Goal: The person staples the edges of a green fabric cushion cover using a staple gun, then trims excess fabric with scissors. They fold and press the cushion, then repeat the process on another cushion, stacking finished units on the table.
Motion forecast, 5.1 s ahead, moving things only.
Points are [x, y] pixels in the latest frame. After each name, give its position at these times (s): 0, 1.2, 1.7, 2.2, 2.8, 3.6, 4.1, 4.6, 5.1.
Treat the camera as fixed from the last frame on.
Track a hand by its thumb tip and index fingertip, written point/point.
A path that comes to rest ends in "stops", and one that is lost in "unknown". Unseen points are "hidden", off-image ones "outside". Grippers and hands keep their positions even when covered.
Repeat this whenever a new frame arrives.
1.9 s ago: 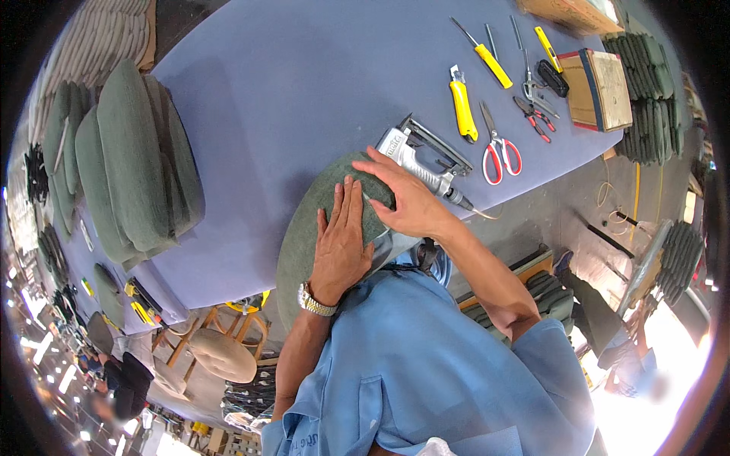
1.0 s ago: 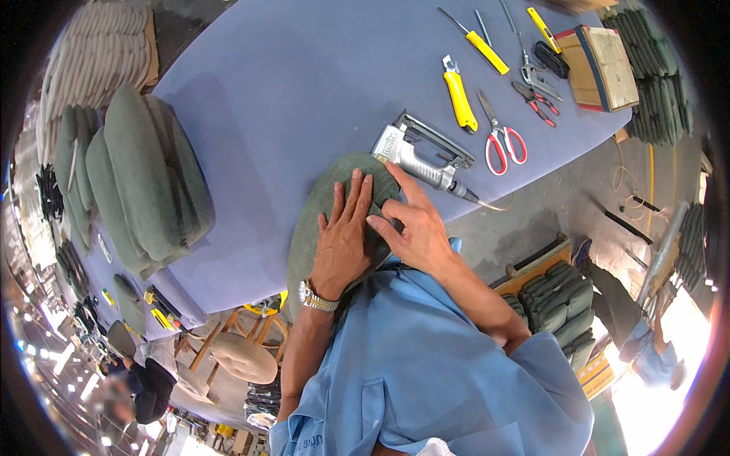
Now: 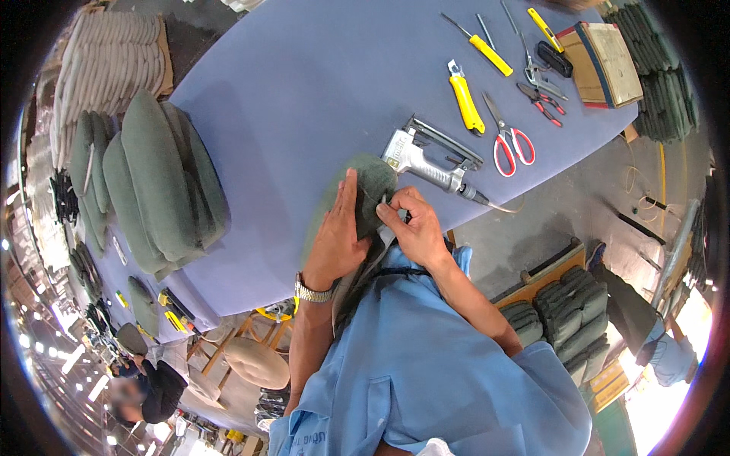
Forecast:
green fabric-covered cushion: [351, 226] [336, 222] [333, 230] [346, 225] [348, 227] [345, 223] [355, 231] [346, 223] [346, 217]
silver pneumatic staple gun: [430, 158] [430, 158] [427, 146] [466, 190] [429, 229] [420, 226] stops
left hand: [363, 236]/[349, 171] [388, 198]/[365, 161] [391, 193]/[367, 159] [388, 206]/[361, 166] [384, 212]/[364, 165] [385, 219]/[368, 162] [358, 197]/[354, 166] [381, 216]/[351, 175] [375, 221]/[349, 174]
right hand: [379, 211]/[389, 215] [397, 192]/[395, 197] [425, 170]/[423, 137] [450, 209]/[458, 174] [425, 247]/[418, 202] [418, 243]/[411, 197] [414, 241]/[407, 195] [410, 241]/[408, 197] [416, 248]/[407, 201]

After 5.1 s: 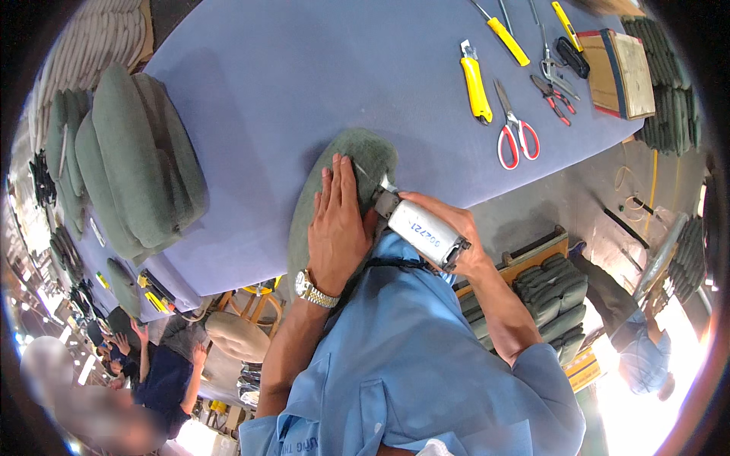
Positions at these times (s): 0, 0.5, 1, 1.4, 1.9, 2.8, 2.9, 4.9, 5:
green fabric-covered cushion: [338, 205] [333, 210] [334, 211] [335, 234] [337, 221] [333, 218] [332, 216] [334, 221] [339, 220]
silver pneumatic staple gun: [422, 230] [418, 226] [413, 237] [415, 230] [413, 234] [411, 240] [411, 240] [422, 190] [433, 180]
left hand: [369, 210]/[343, 158] [370, 209]/[346, 155] [373, 210]/[349, 160] [354, 204]/[345, 150] [372, 218]/[343, 170] [365, 222]/[336, 173] [364, 222]/[335, 172] [367, 200]/[344, 165] [387, 202]/[369, 164]
right hand: [412, 244]/[406, 193] [413, 232]/[405, 189] [412, 254]/[404, 203] [408, 235]/[401, 195] [406, 235]/[400, 196] [408, 249]/[399, 205] [408, 249]/[399, 206] [410, 208]/[411, 165] [422, 196]/[423, 159]

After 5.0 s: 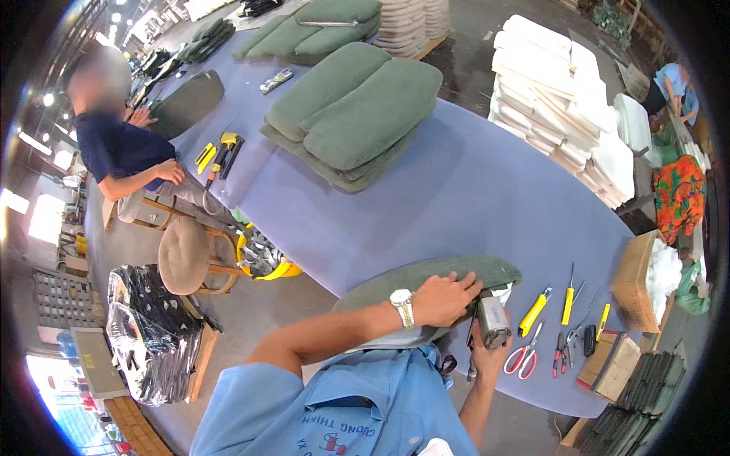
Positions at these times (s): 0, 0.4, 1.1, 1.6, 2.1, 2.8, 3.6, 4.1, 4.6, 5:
green fabric-covered cushion: [424, 291] [432, 297] [448, 286] [426, 287] [424, 285] [425, 285] [429, 290] [445, 286] stops
silver pneumatic staple gun: [492, 320] [490, 320] [480, 326] [487, 327] [484, 332] [480, 334] [480, 323] [471, 325] [465, 331] [464, 327]
left hand: [460, 309]/[473, 284] [458, 270]/[459, 257] [454, 298]/[462, 260] [459, 305]/[467, 266] [458, 309]/[468, 268] [455, 312]/[470, 269] [454, 274]/[455, 259] [443, 301]/[454, 259] [438, 303]/[451, 261] [433, 301]/[454, 259]
right hand: [474, 325]/[490, 310] [473, 325]/[486, 313] [463, 330]/[485, 306] [471, 328]/[483, 315] [469, 335]/[480, 322] [465, 340]/[476, 322] [464, 329]/[475, 313] [457, 330]/[476, 305] [453, 334]/[470, 307] [452, 332]/[470, 305]

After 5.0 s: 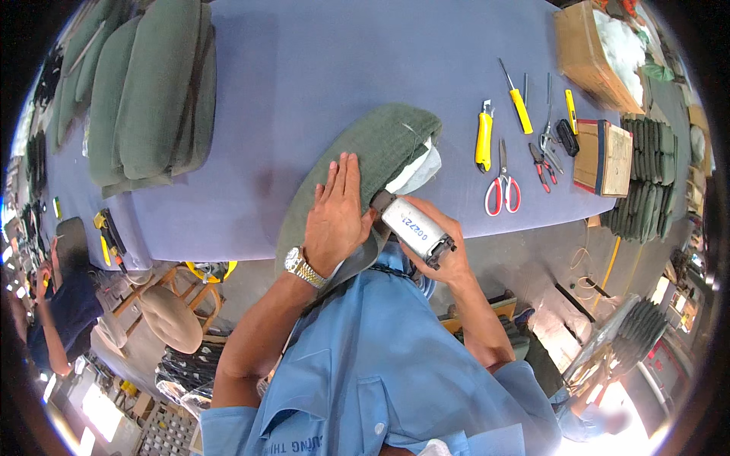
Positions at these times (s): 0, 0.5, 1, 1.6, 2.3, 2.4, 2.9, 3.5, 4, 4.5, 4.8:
green fabric-covered cushion: [356, 185] [356, 187] [353, 194] [359, 193] [353, 188] [353, 187] [354, 190] [352, 191] [325, 190] [347, 193] [341, 192]
silver pneumatic staple gun: [413, 228] [413, 236] [408, 226] [408, 232] [408, 237] [409, 239] [406, 240] [404, 248] [367, 222] [408, 207] [402, 205]
left hand: [362, 213]/[350, 154] [364, 216]/[355, 156] [333, 184]/[329, 156] [363, 218]/[339, 169] [358, 222]/[339, 169] [359, 221]/[340, 169] [358, 223]/[342, 170] [357, 221]/[345, 173] [331, 228]/[305, 177] [329, 187]/[323, 160] [353, 205]/[329, 163]
right hand: [403, 240]/[402, 199] [400, 250]/[398, 205] [397, 240]/[398, 200] [398, 242]/[401, 202] [398, 248]/[396, 207] [398, 251]/[396, 210] [393, 253]/[390, 212] [392, 257]/[387, 218] [361, 239]/[350, 196] [395, 227]/[393, 196] [390, 223]/[384, 189]

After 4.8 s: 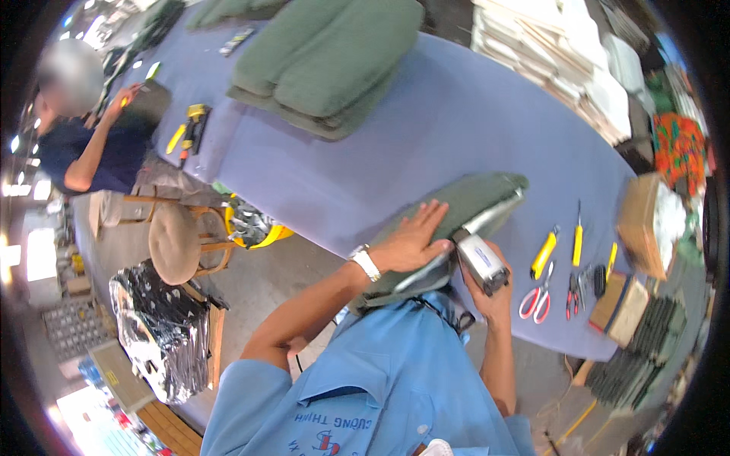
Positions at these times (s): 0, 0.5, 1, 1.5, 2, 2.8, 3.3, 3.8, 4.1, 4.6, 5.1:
silver pneumatic staple gun: [480, 262] [467, 278] [467, 273] [466, 282] [462, 287] [471, 269] [473, 272] [461, 286] [458, 284] [456, 292] [458, 280]
left hand: [445, 243]/[441, 205] [433, 254]/[429, 205] [428, 253]/[432, 204] [427, 261]/[435, 210] [427, 259]/[436, 207] [421, 224]/[424, 204] [433, 259]/[431, 213] [420, 263]/[422, 213] [417, 265]/[422, 214] [417, 267]/[425, 215] [428, 270]/[435, 216]
right hand: [464, 271]/[474, 244] [453, 287]/[467, 251] [455, 280]/[465, 245] [451, 292]/[461, 254] [449, 297]/[461, 258] [457, 284]/[462, 258] [457, 281]/[463, 253] [449, 295]/[457, 259] [445, 295]/[453, 257] [445, 302]/[452, 265] [445, 294]/[450, 264]

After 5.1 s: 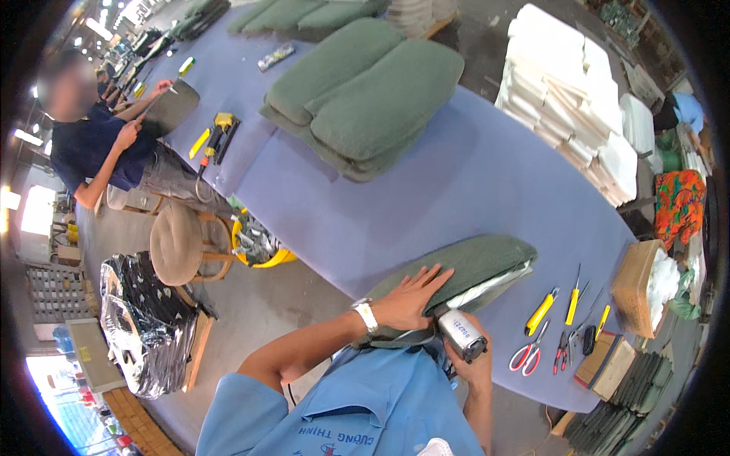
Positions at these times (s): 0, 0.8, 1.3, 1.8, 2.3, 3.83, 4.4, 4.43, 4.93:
green fabric-covered cushion: [451, 279] [465, 270] [478, 269] [482, 271] [488, 276] [483, 276] [481, 280] [481, 281] [486, 276]
silver pneumatic staple gun: [460, 332] [482, 321] [484, 311] [484, 313] [488, 327] [476, 340] [476, 337] [476, 338] [473, 345]
left hand: [432, 319]/[447, 270] [403, 280]/[399, 274] [456, 260]/[459, 248] [459, 284]/[461, 258] [451, 310]/[457, 267] [445, 315]/[461, 267] [445, 322]/[447, 269] stops
right hand: [445, 344]/[455, 316] [467, 335]/[482, 312] [469, 321]/[483, 295] [470, 325]/[481, 300] [475, 339]/[489, 307] [462, 353]/[478, 315] [463, 346]/[479, 312] [462, 348]/[478, 314] [458, 358]/[475, 318]

